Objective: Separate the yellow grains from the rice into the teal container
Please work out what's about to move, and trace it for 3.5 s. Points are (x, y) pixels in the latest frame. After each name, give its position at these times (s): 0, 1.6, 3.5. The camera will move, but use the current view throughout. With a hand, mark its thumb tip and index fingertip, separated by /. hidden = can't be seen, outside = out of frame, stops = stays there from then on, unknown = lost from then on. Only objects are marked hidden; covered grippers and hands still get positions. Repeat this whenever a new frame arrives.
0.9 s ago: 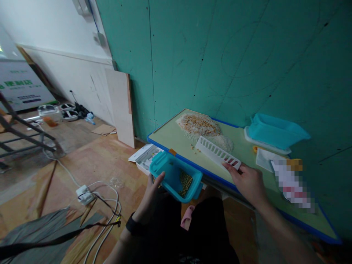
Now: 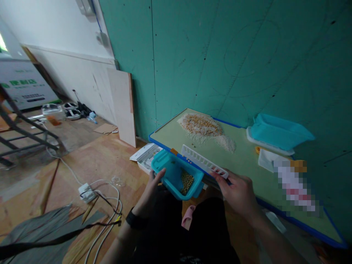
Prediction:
white slotted plastic divider: (204, 162) (180, 141) (207, 119)
right hand: (213, 171)/(208, 171) (185, 148)/(181, 144) (211, 126)/(212, 127)

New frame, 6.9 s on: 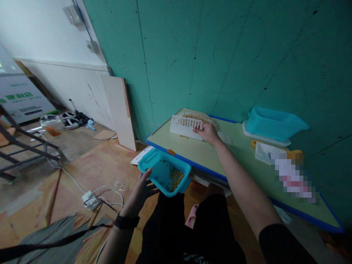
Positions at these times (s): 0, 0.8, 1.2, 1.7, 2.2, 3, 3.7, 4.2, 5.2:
teal plastic container with latches: (164, 172) (168, 172) (172, 174) (171, 172) (169, 170) (161, 168) (160, 167) (174, 174) (173, 174)
white slotted plastic divider: (186, 127) (192, 133) (206, 140) (196, 146) (186, 150) (192, 148) (184, 148) (194, 125) (191, 127)
left hand: (153, 167)/(153, 167) (156, 168)/(155, 167) (159, 170)/(157, 168) (158, 167)/(157, 167) (156, 164)/(156, 164) (148, 163)/(148, 163) (147, 161)/(149, 162) (161, 168)/(160, 167) (162, 168)/(160, 167)
right hand: (189, 131)/(192, 130) (198, 137)/(199, 139) (211, 145)/(212, 150) (203, 152)/(203, 154) (197, 155)/(194, 155) (199, 156)/(198, 157) (191, 150)/(190, 150) (200, 129)/(203, 134) (196, 131)/(198, 134)

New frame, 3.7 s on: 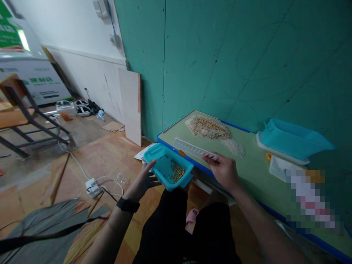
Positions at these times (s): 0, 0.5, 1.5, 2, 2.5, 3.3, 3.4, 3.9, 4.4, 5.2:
teal plastic container with latches: (168, 166) (181, 175) (180, 175) (180, 176) (180, 174) (180, 174) (180, 173) (180, 173) (180, 173) (184, 178)
white slotted plastic divider: (196, 150) (207, 129) (203, 130) (201, 131) (200, 133) (198, 136) (198, 136) (196, 150) (185, 152) (202, 144)
left hand: (157, 159)/(157, 159) (170, 167)/(167, 166) (170, 167)/(167, 166) (169, 167)/(167, 167) (168, 167)/(167, 167) (168, 165)/(166, 165) (168, 165)/(166, 165) (170, 164)/(166, 164) (170, 164)/(167, 164) (174, 169)/(171, 167)
right hand: (203, 154)/(201, 154) (212, 133)/(215, 138) (208, 135)/(210, 138) (206, 136)/(207, 136) (204, 137)/(205, 137) (201, 140)/(203, 139) (201, 140)/(203, 140) (204, 155)/(202, 155) (199, 163)/(189, 157) (210, 158)/(205, 152)

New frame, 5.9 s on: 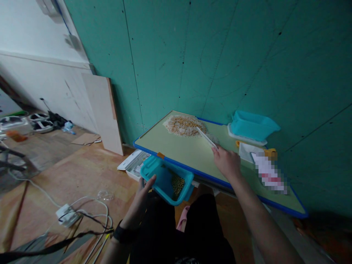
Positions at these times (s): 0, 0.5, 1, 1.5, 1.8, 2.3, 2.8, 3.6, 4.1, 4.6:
white slotted plastic divider: (207, 139) (197, 128) (186, 126) (185, 126) (184, 127) (182, 129) (181, 131) (179, 132) (179, 134) (197, 139)
right hand: (215, 149)/(215, 149) (203, 134)/(203, 136) (191, 129)/(193, 132) (190, 129)/(193, 132) (189, 130)/(191, 132) unknown

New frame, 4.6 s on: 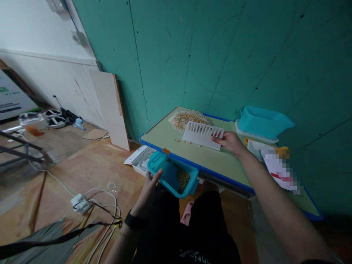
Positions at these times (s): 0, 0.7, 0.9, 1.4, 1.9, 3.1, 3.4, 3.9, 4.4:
white slotted plastic divider: (203, 136) (193, 163) (192, 156) (189, 137) (185, 156) (179, 139) (184, 138) (200, 137) (217, 135)
right hand: (207, 138)/(210, 139) (206, 172)/(198, 170) (203, 164)/(198, 162) (196, 140)/(196, 141) (192, 159)/(190, 158) (186, 149)/(182, 144) (193, 150)/(187, 143) (209, 150)/(205, 142) (221, 144)/(222, 149)

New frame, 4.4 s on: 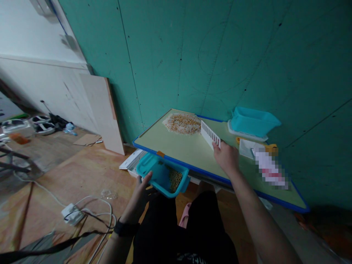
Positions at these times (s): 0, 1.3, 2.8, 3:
white slotted plastic divider: (210, 136) (206, 136) (200, 140) (198, 140)
left hand: (152, 171)/(149, 170) (154, 170)/(151, 169) (160, 169)/(154, 169) (159, 169)/(154, 169)
right hand: (215, 144)/(215, 149) (210, 139)/(212, 144) (204, 142)/(206, 145) (203, 143)/(204, 146)

